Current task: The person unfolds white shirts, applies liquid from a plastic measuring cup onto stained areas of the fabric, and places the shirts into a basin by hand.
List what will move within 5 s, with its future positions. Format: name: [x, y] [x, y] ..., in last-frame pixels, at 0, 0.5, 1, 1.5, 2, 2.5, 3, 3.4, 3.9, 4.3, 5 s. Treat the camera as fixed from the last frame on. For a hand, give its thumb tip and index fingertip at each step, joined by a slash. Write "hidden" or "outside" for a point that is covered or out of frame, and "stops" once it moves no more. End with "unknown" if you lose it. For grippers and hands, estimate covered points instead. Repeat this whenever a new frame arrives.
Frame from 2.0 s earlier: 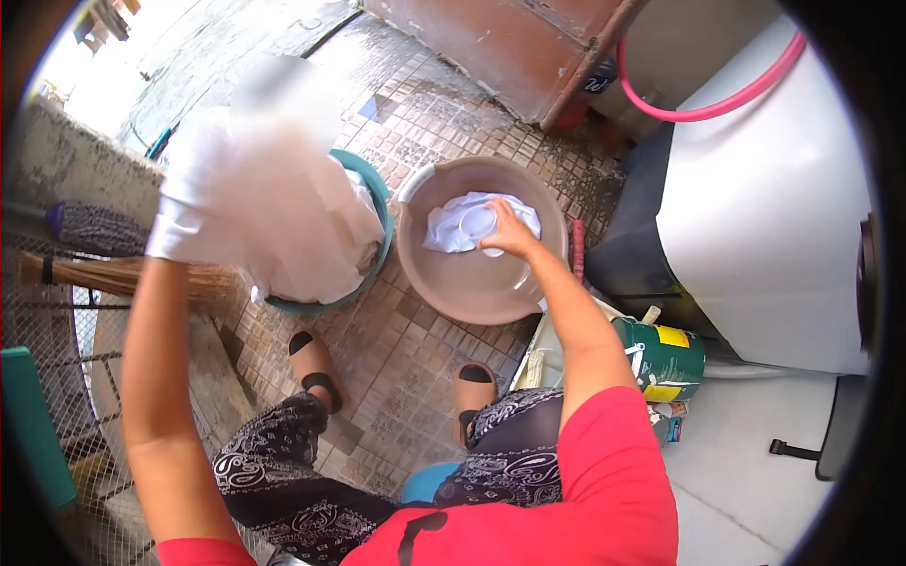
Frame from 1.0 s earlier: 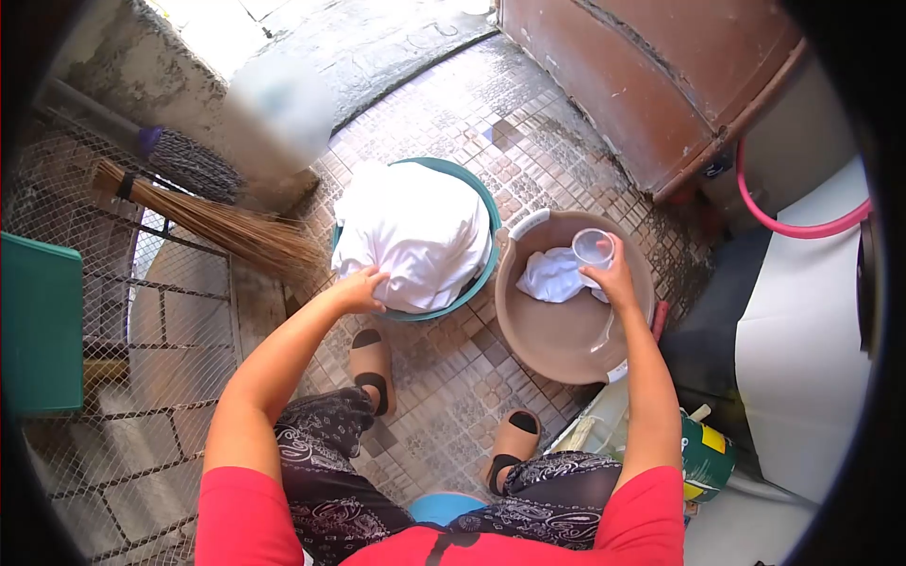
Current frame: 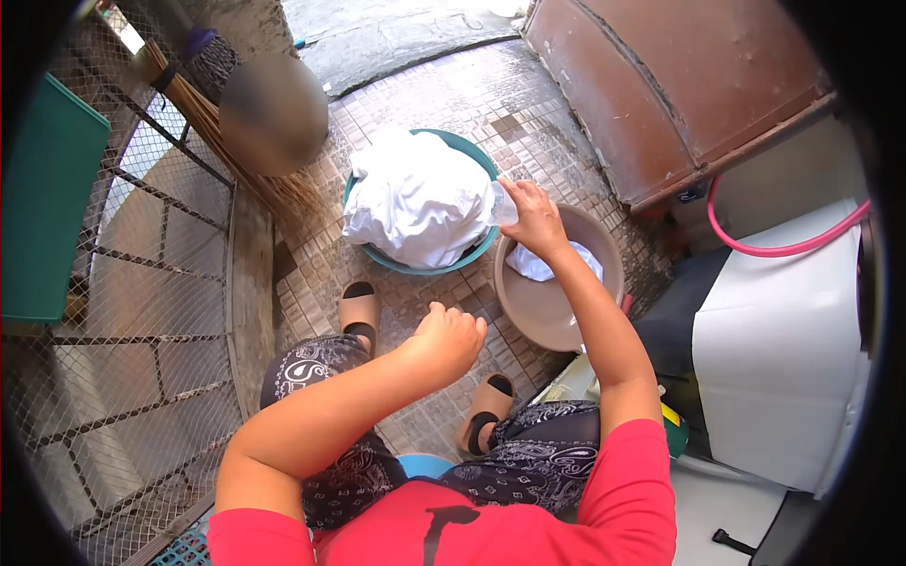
clear plastic measuring cup: [501, 205] [495, 206] [490, 203] [490, 200] [471, 172] [396, 141] [385, 152] [410, 108] [470, 105] [418, 136] [425, 181]
left hand: [464, 351]/[474, 321] [462, 349]/[473, 317] [466, 348]/[479, 314] [467, 348]/[480, 314] [469, 341]/[477, 319] [461, 344]/[461, 329] [455, 344]/[459, 324] [447, 342]/[460, 312] [447, 337]/[467, 306] [454, 333]/[461, 311] [457, 336]/[461, 317]
right hand: [506, 225]/[503, 179] [502, 225]/[497, 180] [496, 223]/[491, 178] [495, 219]/[492, 173] [468, 198]/[473, 146] [400, 164]/[391, 115] [393, 175]/[376, 129] [415, 130]/[414, 86] [469, 129]/[479, 84] [421, 158]/[417, 109] [430, 206]/[419, 150]

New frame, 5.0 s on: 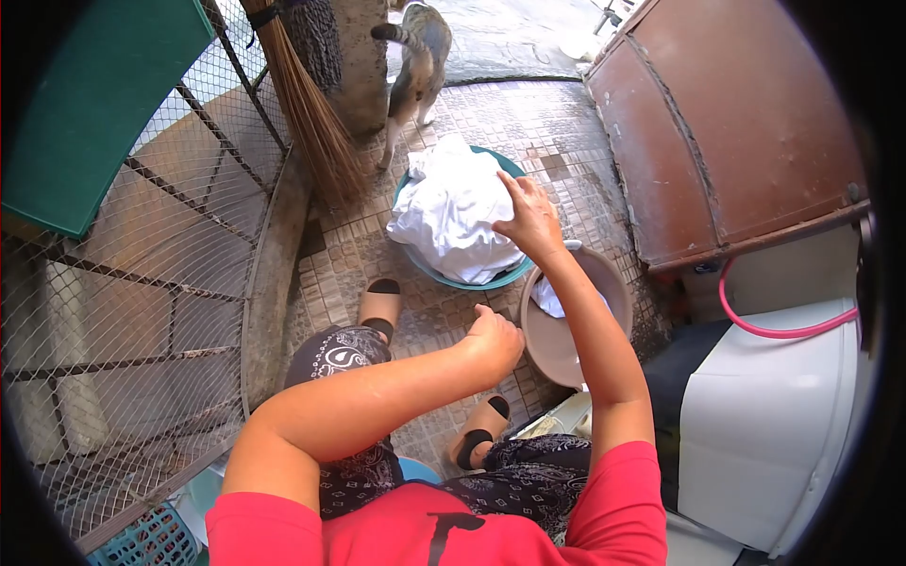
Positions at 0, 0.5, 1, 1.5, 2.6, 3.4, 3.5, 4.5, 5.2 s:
clear plastic measuring cup: [500, 202] [519, 235] [497, 215] [551, 183] [514, 245] [671, 388] [673, 432] [601, 536] [601, 536]
left hand: [500, 353]/[505, 336] [495, 368]/[502, 350] [497, 368]/[503, 350] [497, 366]/[504, 348] [499, 364]/[504, 350] [511, 339]/[519, 311] [508, 342]/[515, 317] [504, 322]/[501, 301] [473, 279]/[467, 242]
right hand: [497, 227]/[502, 173] [519, 260]/[522, 209] [501, 236]/[502, 189] [554, 201]/[558, 160] [516, 252]/[512, 226] [672, 431]/[712, 389] [668, 468]/[712, 433] [614, 564]/outside [464, 309]/[470, 286]

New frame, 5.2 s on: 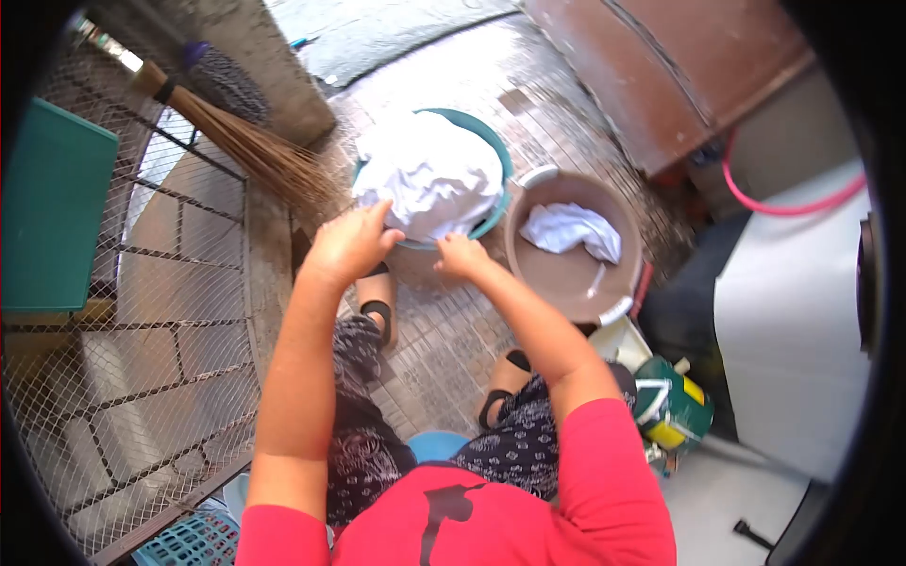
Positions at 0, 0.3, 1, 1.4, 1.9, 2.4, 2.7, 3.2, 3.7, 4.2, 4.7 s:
bundle of white shirts: [429, 175] [429, 175] [429, 175] [429, 175] [429, 175] [427, 245] [429, 237] [394, 250] [347, 265] [412, 232] [372, 240]
teal plastic basin: [432, 180] [432, 180] [436, 237] [434, 247] stops
left hand: [396, 237]/[384, 205] [365, 225]/[354, 197] [335, 250]/[325, 222] [321, 273]/[321, 237] [322, 262]/[327, 232] [343, 263]/[350, 236] [320, 255]/[316, 233] [310, 262]/[308, 235] stops
right hand: [437, 270]/[439, 245] [427, 261]/[424, 250] [438, 343]/[436, 314] [418, 337]/[408, 317] [361, 342]/[369, 318] [401, 290]/[396, 270] [417, 273]/[410, 264] [445, 219]/[445, 196] [460, 182]/[470, 166] [388, 264]/[381, 247] [410, 252]/[404, 240]

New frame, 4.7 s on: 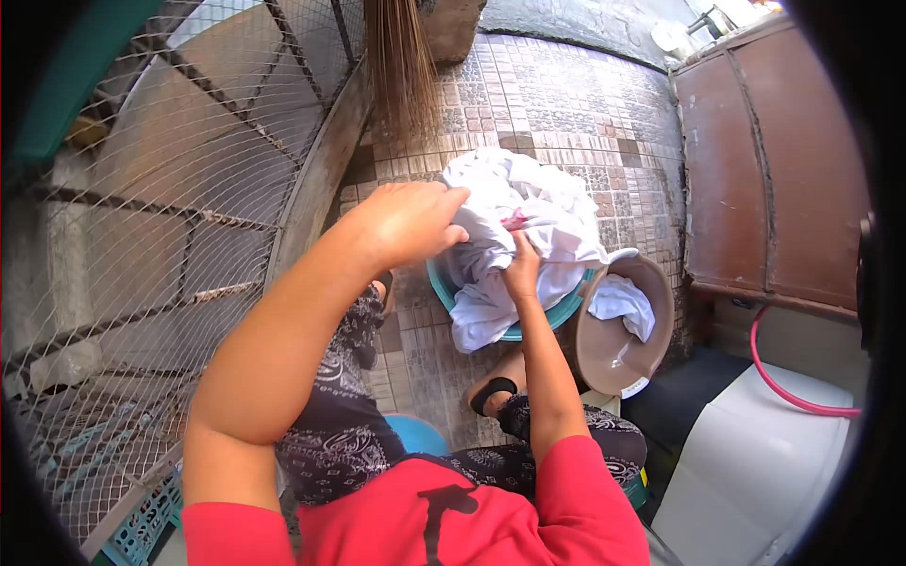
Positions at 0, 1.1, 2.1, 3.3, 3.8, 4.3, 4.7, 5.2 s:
bundle of white shirts: [518, 238] [520, 249] [529, 268] [538, 228] [523, 237] [511, 267] [504, 260] [509, 272]
teal plastic basin: [510, 258] [510, 258] [510, 258] [514, 247] [511, 247] [502, 276] stops
left hand: [458, 235]/[458, 196] [472, 234]/[471, 188] [485, 238]/[484, 197] [431, 232]/[432, 189] [431, 244]/[429, 194] [427, 298]/[411, 257] [426, 260]/[417, 238] [426, 258]/[415, 245]
right hand: [505, 249]/[507, 235] [486, 242]/[491, 209] [580, 260]/[593, 238] [459, 261]/[457, 251] [454, 267]/[450, 265] [493, 309]/[483, 305] [499, 224]/[510, 203] [444, 297]/[445, 287]

